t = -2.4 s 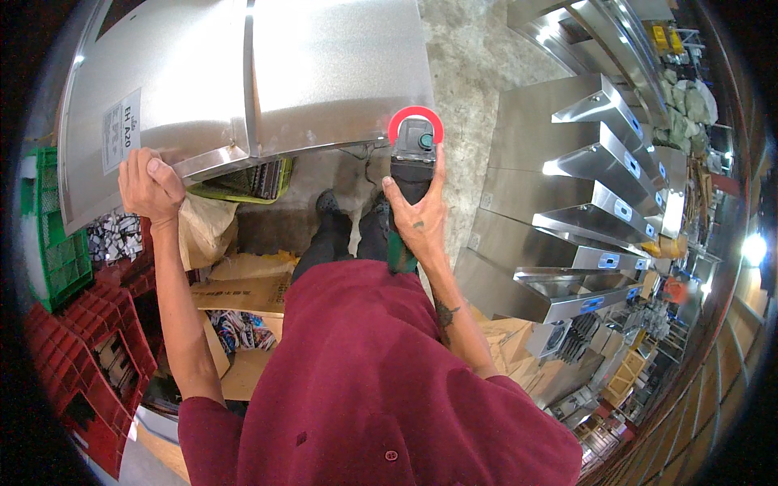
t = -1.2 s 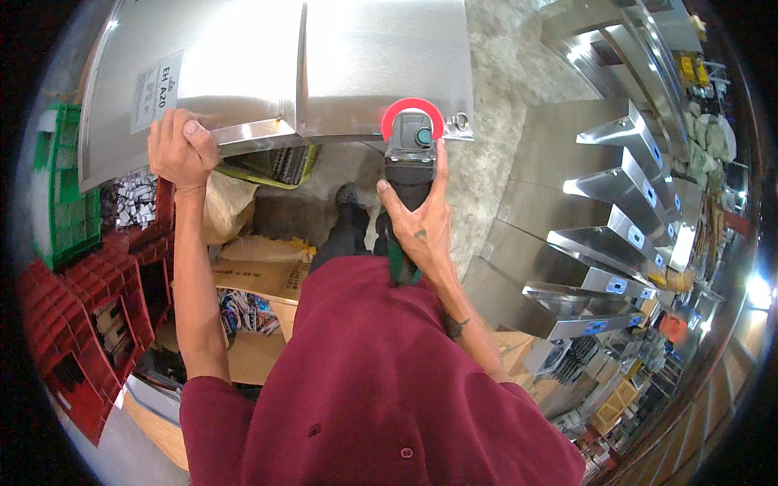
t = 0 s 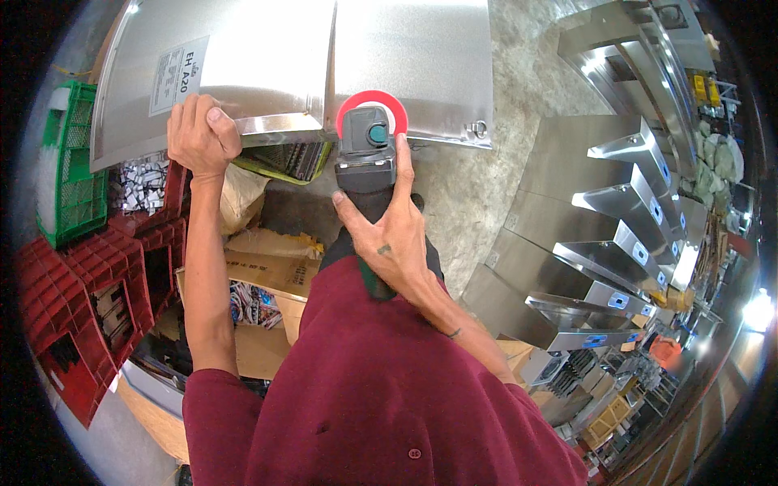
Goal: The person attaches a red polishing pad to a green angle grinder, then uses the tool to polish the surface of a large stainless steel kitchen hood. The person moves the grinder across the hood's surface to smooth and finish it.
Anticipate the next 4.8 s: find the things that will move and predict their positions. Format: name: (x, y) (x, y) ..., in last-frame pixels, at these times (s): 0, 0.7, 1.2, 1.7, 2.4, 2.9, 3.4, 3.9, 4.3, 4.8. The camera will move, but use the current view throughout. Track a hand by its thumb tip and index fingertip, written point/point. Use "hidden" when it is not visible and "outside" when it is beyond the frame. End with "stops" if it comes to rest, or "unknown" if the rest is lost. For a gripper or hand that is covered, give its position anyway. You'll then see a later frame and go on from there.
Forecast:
green angle grinder with red polishing pad: (368, 185) (406, 187) (510, 223) (533, 254) (559, 257) (525, 187) (386, 190) (370, 191) stops
left hand: (215, 106)/(214, 113) (212, 109)/(212, 114) (220, 106)/(217, 106) (420, 170)/(438, 134) (479, 230)/(496, 209) (508, 262)/(483, 208) (417, 266)/(389, 227) (408, 261)/(385, 229) stops
right hand: (344, 200)/(408, 137) (378, 189)/(447, 142) (513, 203)/(531, 196) (545, 241)/(558, 238) (568, 246)/(577, 243) (520, 195)/(544, 169) (370, 193)/(418, 122) (351, 189)/(402, 116) (347, 189)/(398, 114) (344, 190)/(395, 114)

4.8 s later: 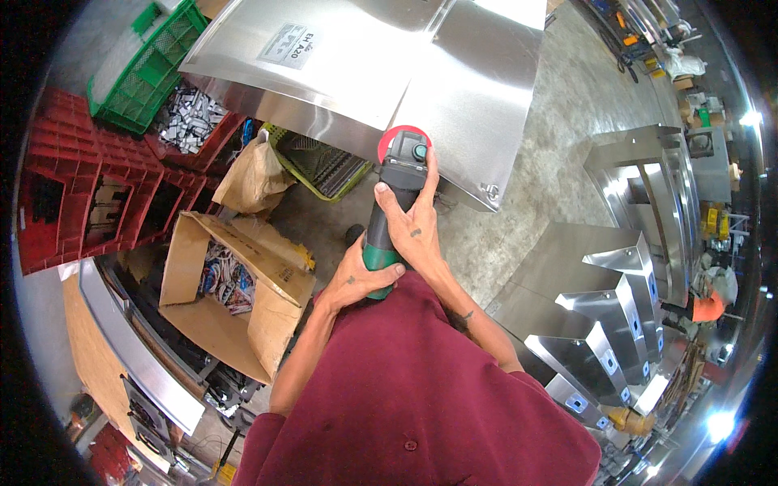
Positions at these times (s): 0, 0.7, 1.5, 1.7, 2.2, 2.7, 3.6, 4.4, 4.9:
green angle grinder with red polishing pad: (394, 200) (404, 199) (394, 199) (394, 198) (426, 194) (461, 207) (455, 184) (396, 202) (397, 198)
left hand: (404, 268)/(391, 241) (405, 274)/(390, 237) (403, 268)/(390, 238) (404, 268)/(390, 239) (410, 273)/(391, 226) (424, 259)/(419, 225) (397, 203)/(396, 197) (433, 235)/(416, 213) (434, 234)/(415, 210)
right hand: (381, 188)/(438, 151) (391, 189)/(457, 152) (382, 188)/(440, 151) (382, 188)/(433, 152) (412, 195)/(472, 162) (461, 194)/(483, 190) (433, 197)/(478, 150) (387, 224)/(399, 158) (387, 222)/(401, 154)

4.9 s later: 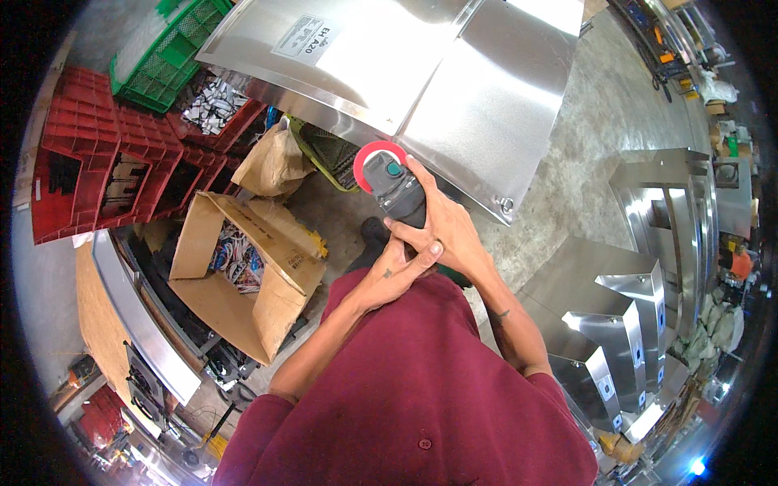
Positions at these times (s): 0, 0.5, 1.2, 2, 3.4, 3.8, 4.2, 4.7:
green angle grinder with red polishing pad: (405, 204) (401, 205) (407, 202) (514, 226) (517, 253) (517, 252) (523, 246) (574, 237)
left hand: (438, 246)/(424, 216) (440, 258)/(425, 217) (441, 248)/(423, 210) (396, 139)/(369, 102) (434, 189)/(445, 166) (410, 104)/(401, 75) (340, 80)/(335, 54) (248, 43)/(245, 24)
right hand: (392, 227)/(414, 158) (392, 233)/(414, 158) (395, 226)/(417, 154) (503, 212)/(549, 192) (546, 239)/(545, 242) (547, 238)/(547, 241) (554, 232)/(555, 237) (600, 225)/(595, 229)

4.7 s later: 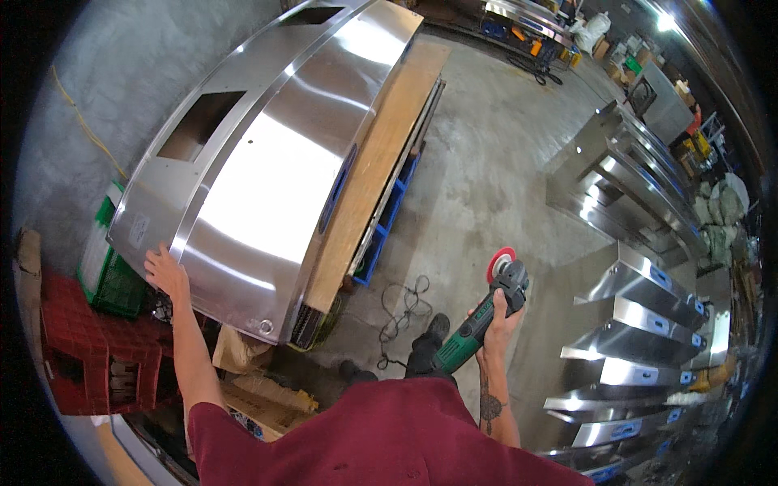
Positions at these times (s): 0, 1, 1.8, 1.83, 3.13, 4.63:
green angle grinder with red polishing pad: (484, 313) (545, 158) (525, 76) (525, 74) (476, 21) (465, 33)
left hand: (169, 262)/(160, 246) (400, 225)/(403, 234) (386, 64)/(386, 72) (382, 64)/(383, 75) (450, 44)/(442, 47) (484, 35)/(473, 41)
right hand: (500, 290)/(506, 290) (556, 138)/(557, 146) (530, 64)/(527, 73) (529, 63)/(526, 72) (473, 13)/(471, 20) (459, 25)/(459, 35)

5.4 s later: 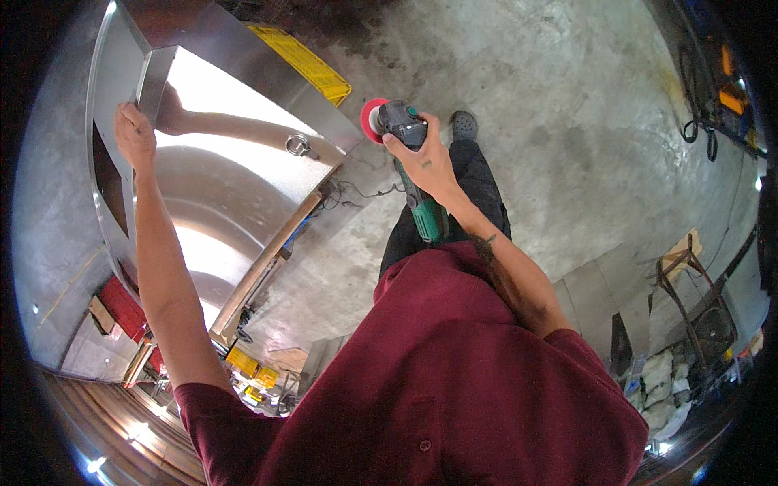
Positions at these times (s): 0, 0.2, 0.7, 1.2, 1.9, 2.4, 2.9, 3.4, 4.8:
right hand: (385, 139)/(418, 116) (384, 139)/(418, 117) (384, 140)/(418, 119) (379, 147)/(418, 120) (379, 149)/(414, 124) (384, 140)/(417, 123) (382, 147)/(419, 124) (375, 161)/(416, 131) (379, 147)/(415, 125)

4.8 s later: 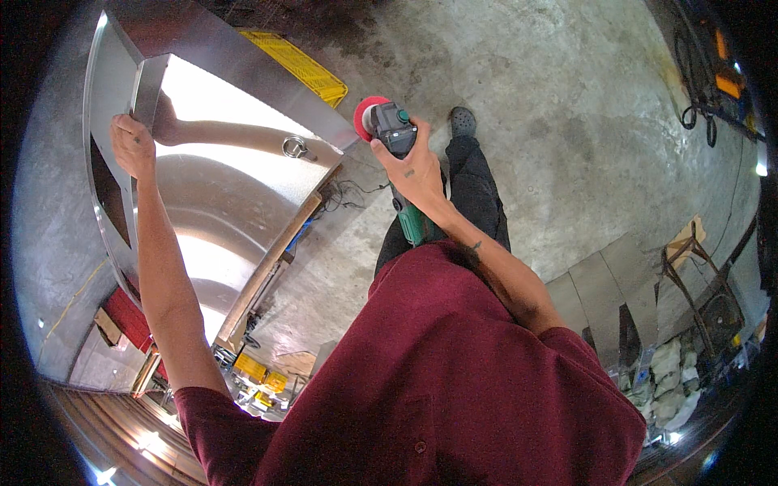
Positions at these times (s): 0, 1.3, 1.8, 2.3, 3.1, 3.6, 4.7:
green angle grinder with red polishing pad: (399, 165) (401, 171) (397, 172) (385, 181) (391, 183) (406, 172) (402, 165)
right hand: (375, 144)/(411, 120) (382, 132)/(409, 121) (377, 136)/(406, 122) (367, 157)/(400, 133) (376, 151)/(402, 136) (390, 131)/(410, 128) (376, 143)/(411, 117)

